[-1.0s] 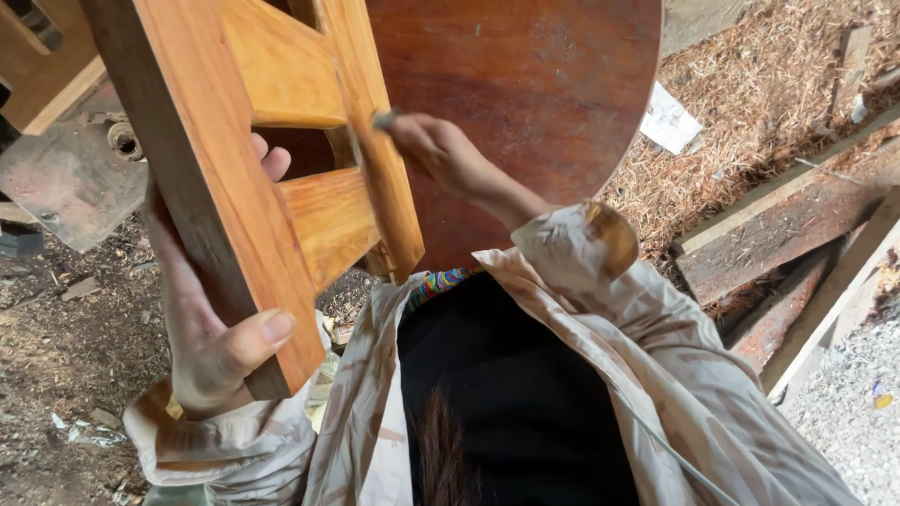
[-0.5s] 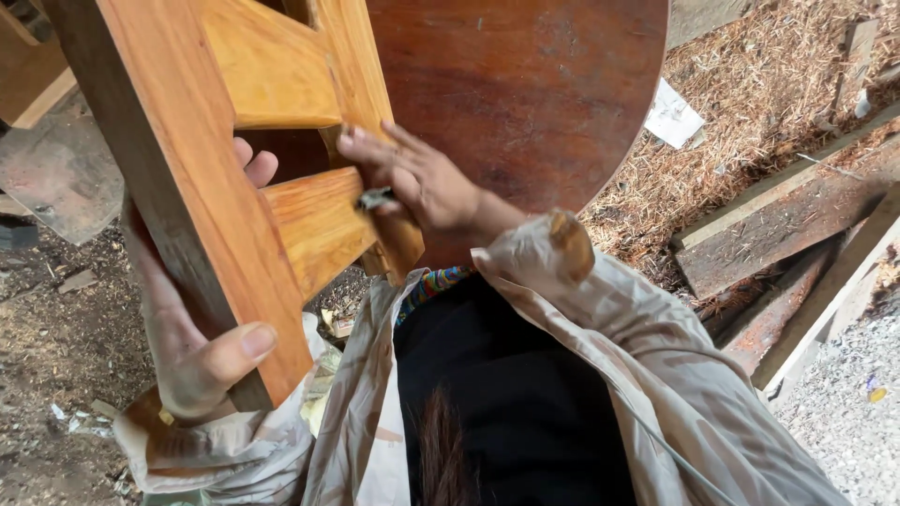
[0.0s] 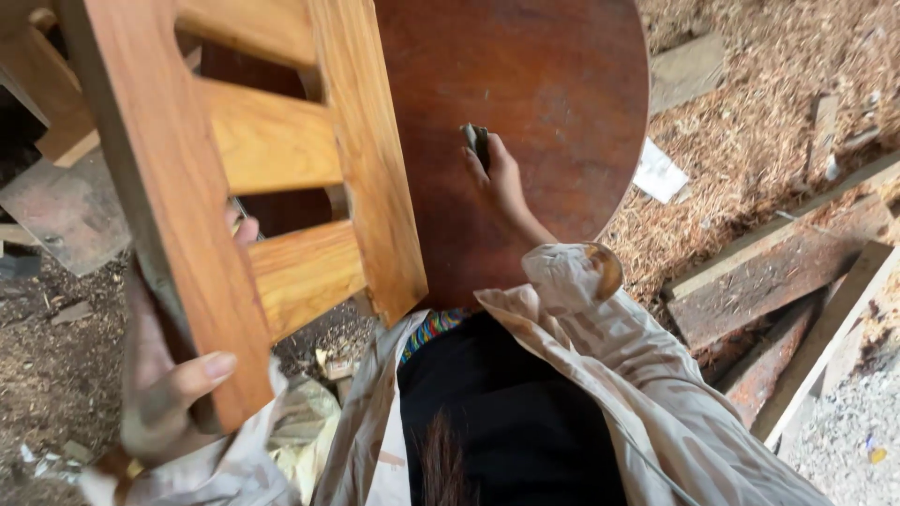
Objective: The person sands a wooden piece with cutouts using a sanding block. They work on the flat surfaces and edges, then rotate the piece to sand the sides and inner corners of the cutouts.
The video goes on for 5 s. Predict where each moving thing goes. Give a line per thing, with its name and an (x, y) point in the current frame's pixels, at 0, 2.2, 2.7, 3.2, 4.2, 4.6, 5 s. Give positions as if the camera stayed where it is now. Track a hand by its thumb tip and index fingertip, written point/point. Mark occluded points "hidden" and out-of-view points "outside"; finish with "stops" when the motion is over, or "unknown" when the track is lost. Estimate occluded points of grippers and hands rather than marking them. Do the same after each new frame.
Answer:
wooden panel with slot cutouts: (260, 141) hidden hidden (348, 263) (285, 139) (294, 144) (305, 141)
worn gray-green folded sandpaper: (477, 142) hidden hidden outside (552, 43) stops
dark square sandpaper sheet: hidden hidden hidden outside (471, 122) (398, 227) (409, 189)

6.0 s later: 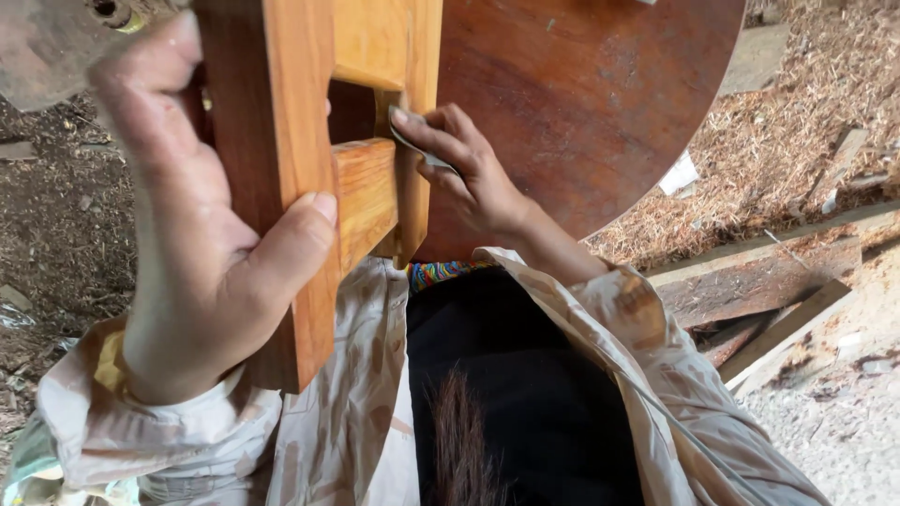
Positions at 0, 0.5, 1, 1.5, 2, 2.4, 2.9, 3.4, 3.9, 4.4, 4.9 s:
wooden panel with slot cutouts: (352, 49) (363, 53) (381, 50) (385, 46) (383, 37) (384, 40) (375, 31) (370, 28) (387, 14) (393, 18) (385, 13)
dark square sandpaper sheet: (419, 141) (424, 133) (426, 126) (437, 146) (431, 125) (430, 121) (491, 135) (503, 105) (503, 105) (475, 101) (433, 135)
left hand: (314, 192)/(212, 44) (317, 200)/(212, 43) (322, 201)/(231, 67) (326, 206)/(236, 67) (318, 199)/(218, 36) (315, 214)/(174, 52) (304, 199)/(205, 39) (306, 202)/(206, 34) (322, 197)/(219, 24) (325, 191)/(237, 21) (329, 193)/(232, 15)
right hand: (425, 172)/(401, 126) (421, 142)/(399, 115) (421, 145)/(398, 119) (421, 156)/(396, 129) (412, 142)/(396, 109) (418, 136)/(398, 106) (465, 148)/(472, 106) (409, 197)/(387, 124) (475, 148)/(517, 101) (457, 124)/(467, 101) (414, 134)/(420, 110)

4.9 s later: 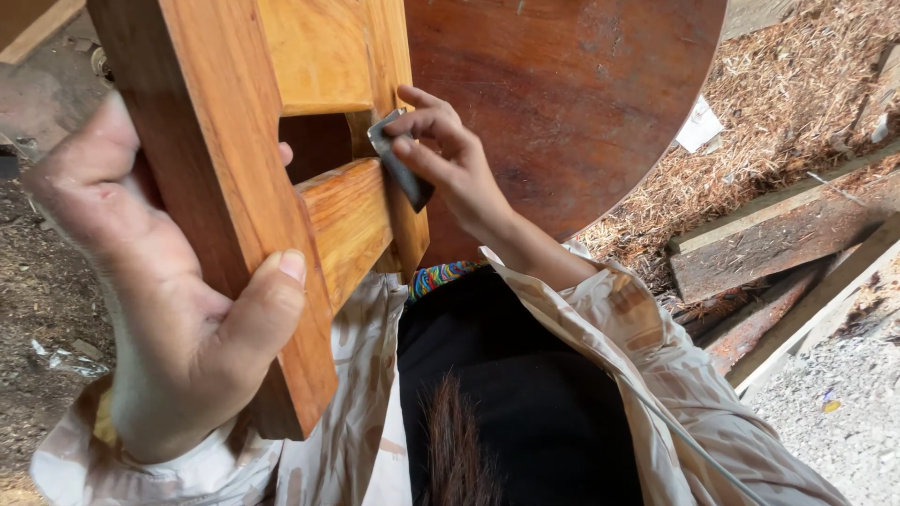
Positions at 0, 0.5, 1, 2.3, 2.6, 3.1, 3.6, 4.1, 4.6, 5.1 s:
wooden panel with slot cutouts: (302, 73) (285, 72) (307, 64) (350, 63) (359, 70) (360, 62) (330, 66) (309, 62) (311, 62) (304, 51)
dark square sandpaper sheet: (401, 160) (409, 175) (421, 161) (396, 118) (412, 111) (423, 94) (510, 132) (510, 132) (510, 132) (488, 139)
left hand: (287, 254)/(148, 115) (284, 254)/(136, 111) (304, 266)/(155, 119) (340, 262)/(204, 109) (344, 263)/(213, 106) (330, 257)/(208, 104) (297, 280)/(155, 120) (252, 274)/(124, 107) (255, 275)/(122, 119) (264, 280)/(111, 113)
right hand: (395, 152)/(397, 127) (385, 140)/(407, 134) (383, 147)/(410, 115) (383, 121)/(416, 98) (384, 128)/(419, 100) (393, 85)/(436, 76) (402, 235)/(385, 150) (379, 295)/(361, 186) (389, 216)/(361, 125) (483, 152)/(505, 108)

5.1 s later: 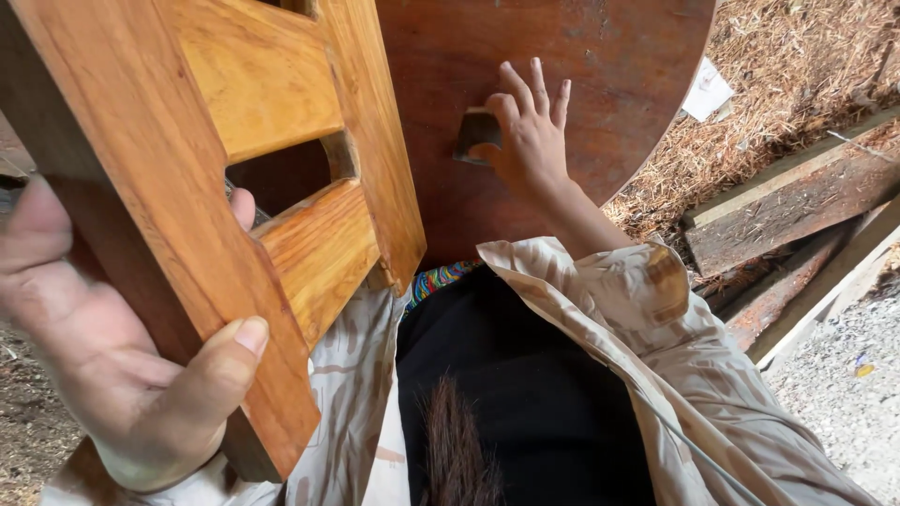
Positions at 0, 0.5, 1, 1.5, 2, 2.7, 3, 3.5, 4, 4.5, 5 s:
wooden panel with slot cutouts: (253, 98) (260, 99) (284, 106) (306, 103) (306, 102) (322, 122) (324, 123) (325, 111) stops
dark square sandpaper sheet: (480, 136) (429, 155) (370, 263) (395, 298) (395, 304) (394, 160) (393, 167) (369, 144) (378, 159) (359, 145) (377, 169)
left hand: (242, 329)/(53, 198) (240, 312)/(55, 202) (322, 311)/(277, 238) (369, 348)/(341, 266) (367, 342)/(343, 289) (333, 290)/(146, 221) (285, 285)/(121, 273) (296, 291)/(95, 193) (284, 303)/(136, 314) (298, 315)/(152, 278) (288, 316)/(138, 288)
right hand: (476, 150)/(494, 104) (437, 130)/(439, 123) (366, 234)/(297, 158) (387, 264)/(299, 179) (386, 349)/(333, 190) (394, 179)/(397, 139) (397, 173)/(399, 148) (390, 142)/(385, 132) (390, 154)/(397, 149) (379, 143)/(384, 141) (396, 175)/(396, 167)

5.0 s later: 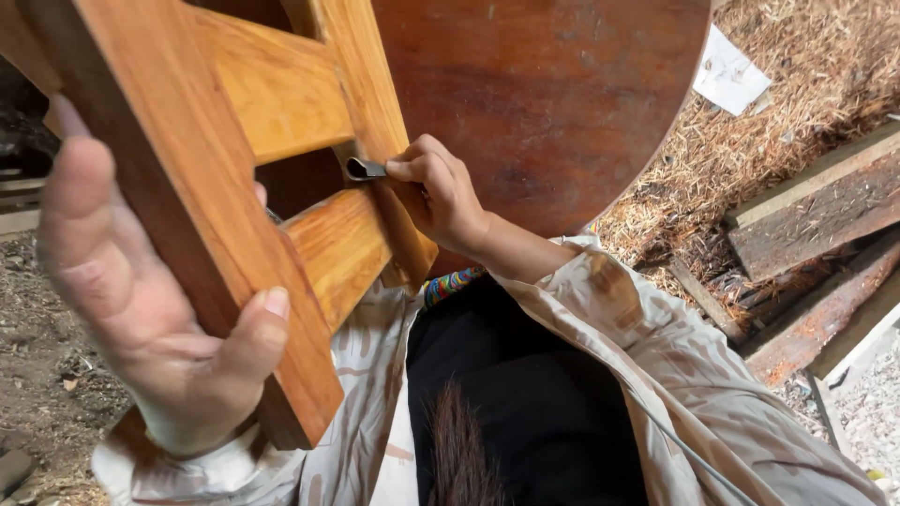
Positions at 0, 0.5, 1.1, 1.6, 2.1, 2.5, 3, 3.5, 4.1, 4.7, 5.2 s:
wooden panel with slot cutouts: (274, 105) (278, 105) (257, 105) (249, 109) (253, 106) (252, 105) (252, 109) (262, 118) (260, 112) (253, 103) (249, 103)
dark square sandpaper sheet: (367, 169) (343, 154) (350, 150) (359, 170) (362, 158) (367, 163) (334, 149) (340, 157) (361, 169) (370, 161) (515, 69)
left hand: (267, 292)/(96, 235) (272, 286)/(94, 218) (255, 289)/(47, 162) (228, 276)/(25, 144) (225, 284)/(27, 150) (228, 291)/(30, 158) (252, 294)/(72, 217) (269, 291)/(90, 203) (265, 288)/(79, 265) (254, 289)/(43, 257) (257, 288)/(37, 208)
right hand: (390, 176)/(390, 168) (374, 161)/(370, 159) (371, 150)/(379, 147) (382, 166)/(385, 161) (379, 166)/(389, 160) (377, 163)/(388, 156) (373, 159)/(368, 152) (361, 153)/(360, 146) (382, 154)/(400, 158) (379, 163)/(397, 149) (454, 138)/(447, 88)

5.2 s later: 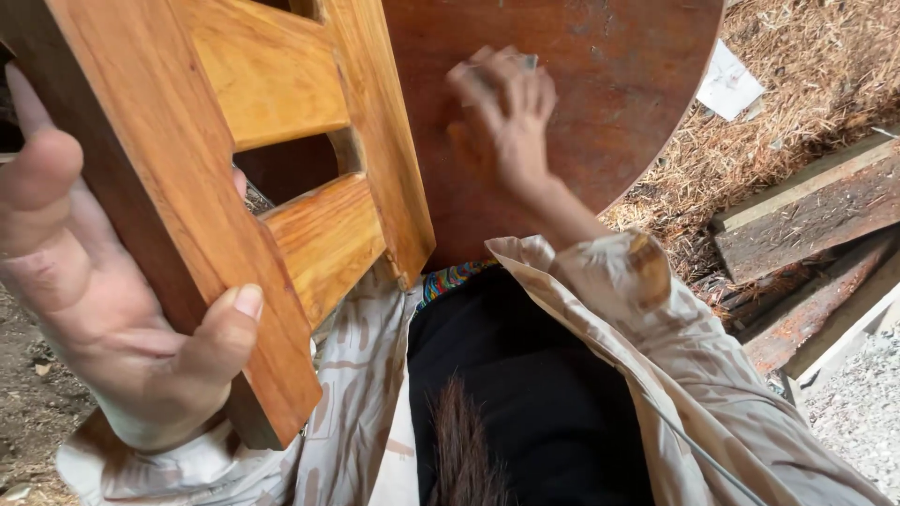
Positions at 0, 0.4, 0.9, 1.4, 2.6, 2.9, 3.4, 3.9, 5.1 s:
wooden panel with slot cutouts: (262, 87) (263, 88) (274, 90) (267, 92) (195, 139) (201, 125) stops
dark square sandpaper sheet: (523, 63) (497, 72) (497, 72) (478, 89) (346, 157) (336, 151) (347, 168) (349, 173) (348, 176)
left hand: (260, 283)/(31, 196) (241, 272)/(3, 146) (275, 267)/(69, 111) (279, 289)/(83, 138) (266, 362)/(102, 239) (277, 357)/(130, 245) (276, 368)/(136, 250) (264, 368)/(115, 251) (287, 364)/(142, 251)
right hand: (456, 131)/(453, 79) (406, 188)/(364, 155) (532, 39)/outside (479, 112)/(486, 55) (377, 162)/(375, 145) (376, 161)/(372, 145) (385, 167)/(376, 148) (391, 172)/(378, 151) (391, 177)/(383, 161)

